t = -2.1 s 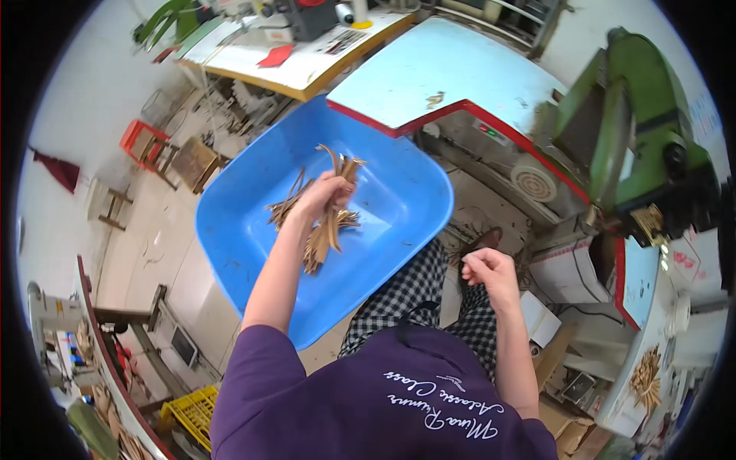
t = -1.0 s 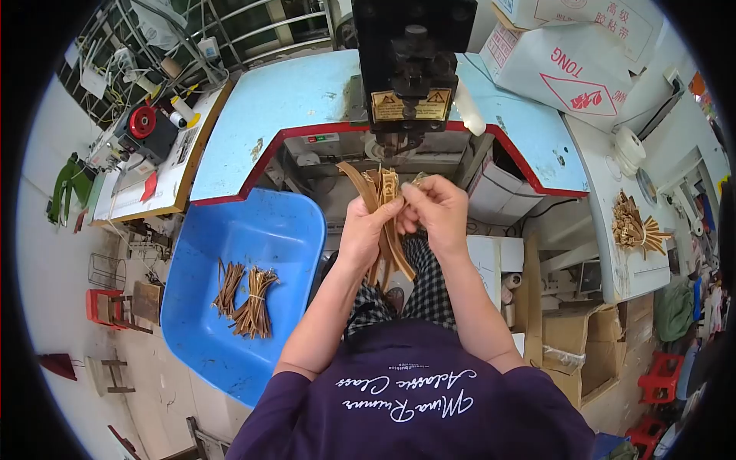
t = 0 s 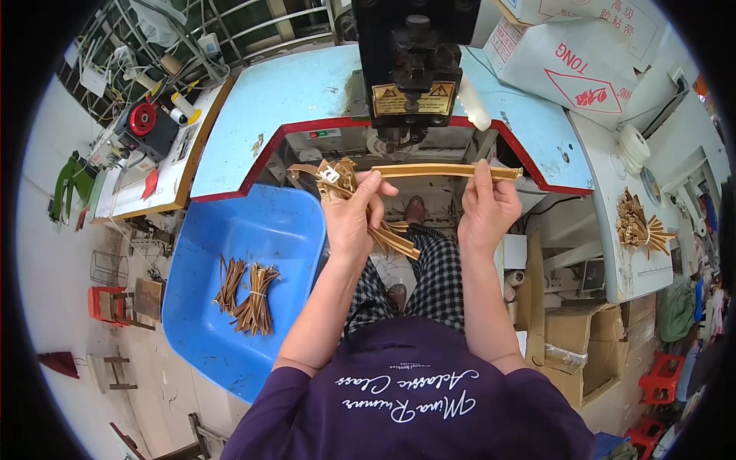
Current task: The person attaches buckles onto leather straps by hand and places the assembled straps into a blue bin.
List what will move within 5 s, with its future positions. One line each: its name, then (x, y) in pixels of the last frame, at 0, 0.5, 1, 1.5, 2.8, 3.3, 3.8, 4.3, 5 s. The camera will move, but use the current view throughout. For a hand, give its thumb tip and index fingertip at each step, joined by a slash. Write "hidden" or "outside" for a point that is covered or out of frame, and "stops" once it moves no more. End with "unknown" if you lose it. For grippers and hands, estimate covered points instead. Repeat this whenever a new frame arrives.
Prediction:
bundle of tan leather straps with buckles: (359, 207) (378, 191) (352, 196) (345, 196) (356, 196) (372, 184) (364, 179) (351, 192) (361, 198)
tan leather strap with buckle: (446, 170) (470, 157) (435, 149) (426, 149) (394, 190) (410, 183) (405, 185) (404, 174) (464, 160)
left hand: (375, 175)/(379, 174) (398, 161)/(403, 166) (359, 160)/(364, 160) (347, 159)/(348, 156) (385, 189)/(386, 187) (399, 182)/(402, 184) (388, 161)/(392, 170) (375, 163)/(377, 164) (383, 170)/(385, 168)
right hand: (488, 166)/(482, 176) (512, 155)/(505, 162) (486, 141)/(482, 144) (480, 138)/(477, 146) (401, 183)/(401, 180) (414, 178)/(414, 177) (412, 168)/(411, 164) (394, 188)/(390, 178) (425, 161)/(419, 158)

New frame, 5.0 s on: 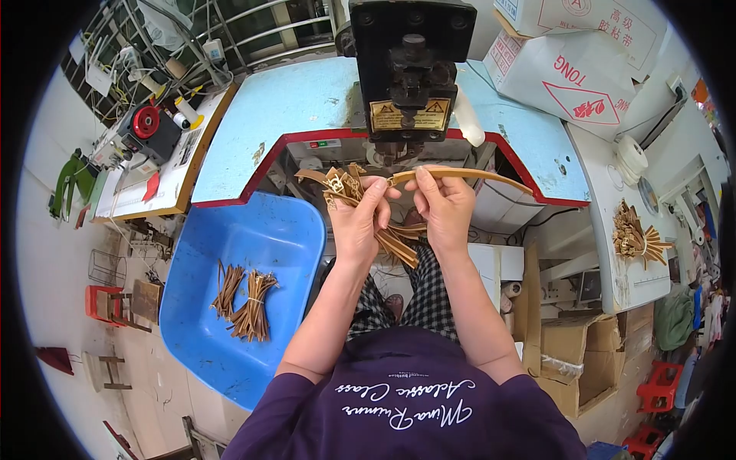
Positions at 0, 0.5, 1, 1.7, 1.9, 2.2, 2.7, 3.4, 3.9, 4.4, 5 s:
bundle of tan leather straps with buckles: (359, 209) (348, 203) (301, 225) (348, 246) (356, 245) (368, 255) (378, 260) (359, 246) (364, 230) (378, 210) (360, 212)
tan leather strap with buckle: (460, 174) (442, 160) (358, 175) (413, 215) (436, 194) (404, 204) (479, 186) (488, 197) (497, 194) (517, 187) (500, 176)
tan leather strap with buckle: hidden hidden hidden hidden hidden hidden (427, 206) (444, 198) (435, 184) (457, 170) (433, 162)
left hand: (380, 182)/(383, 181) (357, 171)/(364, 169) (285, 197)/(290, 195) (372, 235)/(372, 233) (376, 232)/(377, 227) (384, 253)/(388, 247) (403, 264)/(405, 259) (329, 210)/(351, 212) (372, 202)/(376, 197) (396, 179)/(396, 182) (364, 172)/(365, 173)
right hand: (422, 174)/(416, 171) (421, 160)/(415, 159) (421, 159)/(417, 163) (434, 178)/(417, 181) (418, 181)/(409, 192) (382, 199)/(378, 208) (459, 170)/(455, 169) (467, 175)/(468, 181) (475, 170)/(478, 179) (506, 162)/(505, 172) (489, 149)/(487, 161)

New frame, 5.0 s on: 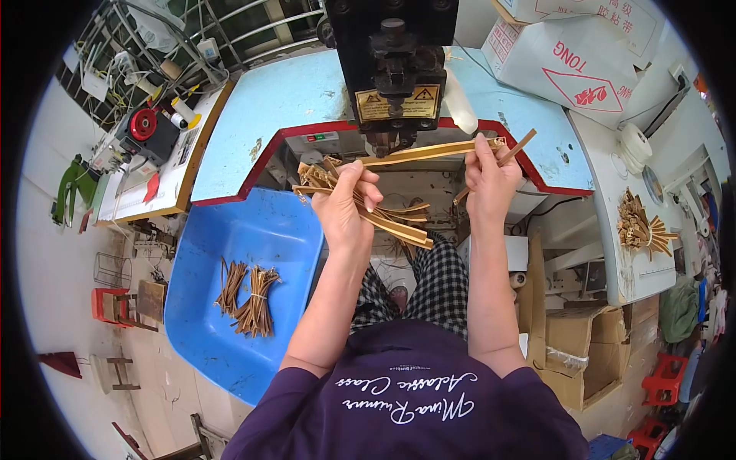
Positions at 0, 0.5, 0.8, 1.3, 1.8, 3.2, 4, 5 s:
bundle of tan leather straps with buckles: (354, 205) (335, 208) (306, 217) (280, 220) (355, 205) (361, 213) (348, 203) (331, 245)
tan leather strap with buckle: (498, 164) (474, 167) (446, 173) (430, 179) (412, 218) hidden (438, 166) (392, 190)
tan leather strap with buckle: (428, 152) (400, 155) (359, 165) (334, 180) (385, 201) (437, 192) (436, 149) (377, 209)
left hand: (356, 164)/(358, 165) (324, 169)/(327, 167) (286, 182)/(288, 180) (271, 187)/(273, 185) (379, 196)/(380, 199) (370, 182)/(375, 181) (349, 164)/(356, 162) (354, 234)/(357, 237)
right hand: (486, 137)/(485, 149) (465, 139)/(462, 146) (430, 150)/(425, 151) (391, 173)/(391, 173) (391, 193)/(392, 186) (389, 188)/(390, 190) (415, 148)/(411, 151) (369, 185)/(359, 198)

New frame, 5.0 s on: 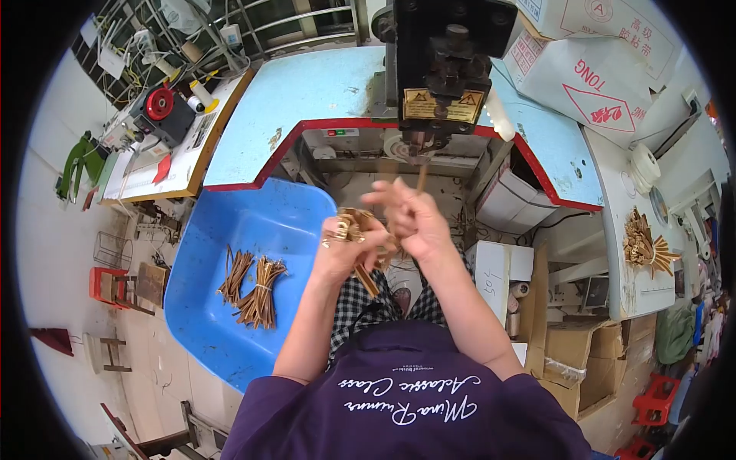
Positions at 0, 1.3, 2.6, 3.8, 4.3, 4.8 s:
bundle of tan leather straps with buckles: (354, 239) (375, 224) (396, 195) (388, 192) (331, 205) (298, 208)
tan leather strap with buckle: (419, 190) (512, 193) (543, 199) (530, 178) (484, 172) (456, 173)
tan leather strap with buckle: (403, 207) (518, 199) (547, 204) (534, 183) (489, 176) (463, 176)
tan leather strap with buckle: hidden (446, 175) (484, 165) (470, 152) (399, 161) (361, 168)
left hand: (378, 230)/(381, 233) (377, 185)/(396, 190) (419, 167)/(416, 170) (392, 158)/(392, 157) (318, 170)/(320, 168) (296, 179)/(296, 177)
right hand: (396, 182)/(384, 194) (490, 166)/(488, 176) (542, 167)/(536, 173) (527, 151)/(523, 152) (471, 150)/(466, 151) (424, 170)/(425, 167)

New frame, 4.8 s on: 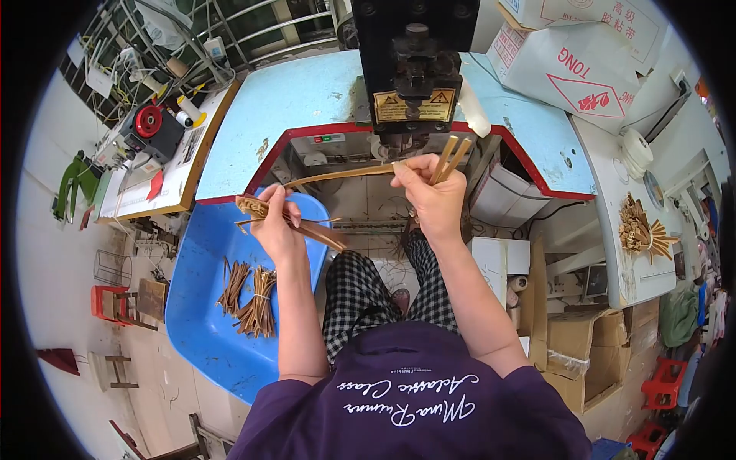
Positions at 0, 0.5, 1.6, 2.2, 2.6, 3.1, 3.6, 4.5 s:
bundle of tan leather straps with buckles: (285, 217) (366, 197) (366, 189) (370, 202) (371, 199) (371, 195) (311, 215) (342, 242)
tan leather strap with buckle: (437, 172) (432, 217) (421, 204) (468, 177) (468, 174) (461, 172) (448, 171) (441, 199)
tan leather strap with buckle: (445, 175) (437, 224) (424, 210) (475, 180) (475, 177) (468, 173) (455, 173) (446, 201)
tan leather strap with buckle: (343, 174) (403, 235) (407, 236) (459, 179) (460, 168) (462, 147) (385, 163) (435, 188)
left hand: (281, 189)/(281, 187) (397, 188)/(399, 186) (385, 173)/(385, 180) (386, 173)/(390, 169) (390, 172)/(394, 170) (389, 164)/(392, 164) (306, 181)/(311, 180) (366, 229)/(376, 232)
right hand: (405, 172)/(406, 169) (410, 188)/(410, 178) (403, 186)/(401, 169) (426, 174)/(428, 167) (436, 166)/(435, 163) (447, 149)/(442, 148) (427, 154)/(424, 151) (429, 168)/(415, 174)

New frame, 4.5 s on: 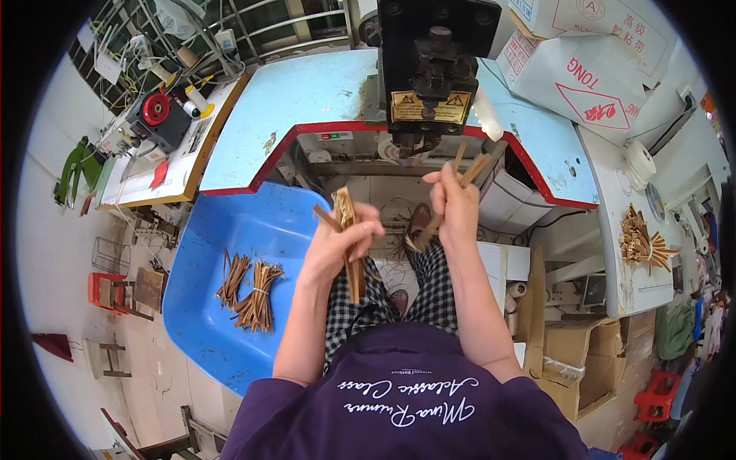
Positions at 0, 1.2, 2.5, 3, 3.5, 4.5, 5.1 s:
bundle of tan leather straps with buckles: (348, 239) (394, 231) (389, 227) (397, 231) (393, 230) (376, 216) (393, 199)
tan leather strap with buckle: (449, 201) (448, 188) (453, 201) (453, 193) (459, 200) (506, 200) (533, 202)
tan leather strap with buckle: (453, 204) (452, 188) (457, 201) (456, 194) (463, 201) (508, 203) (534, 205)
tan leather strap with buckle: (443, 190) (443, 188) (446, 197) (446, 191) (454, 196) (506, 193) (532, 196)
tan leather strap with buckle: hidden hidden hidden (404, 215) (414, 193) (448, 170) (474, 166)
left hand: (373, 227)/(383, 230) (406, 220)/(419, 213) (391, 190)/(405, 193) (399, 191)/(412, 199) (399, 193)/(406, 193) (379, 175)/(384, 173) (407, 164)/(411, 173)
right hand: (438, 170)/(424, 175) (415, 197)/(420, 203) (425, 189)/(423, 198) (424, 189)/(423, 199) (436, 185)/(436, 196) (499, 168)/(498, 172) (538, 169)/(536, 172)

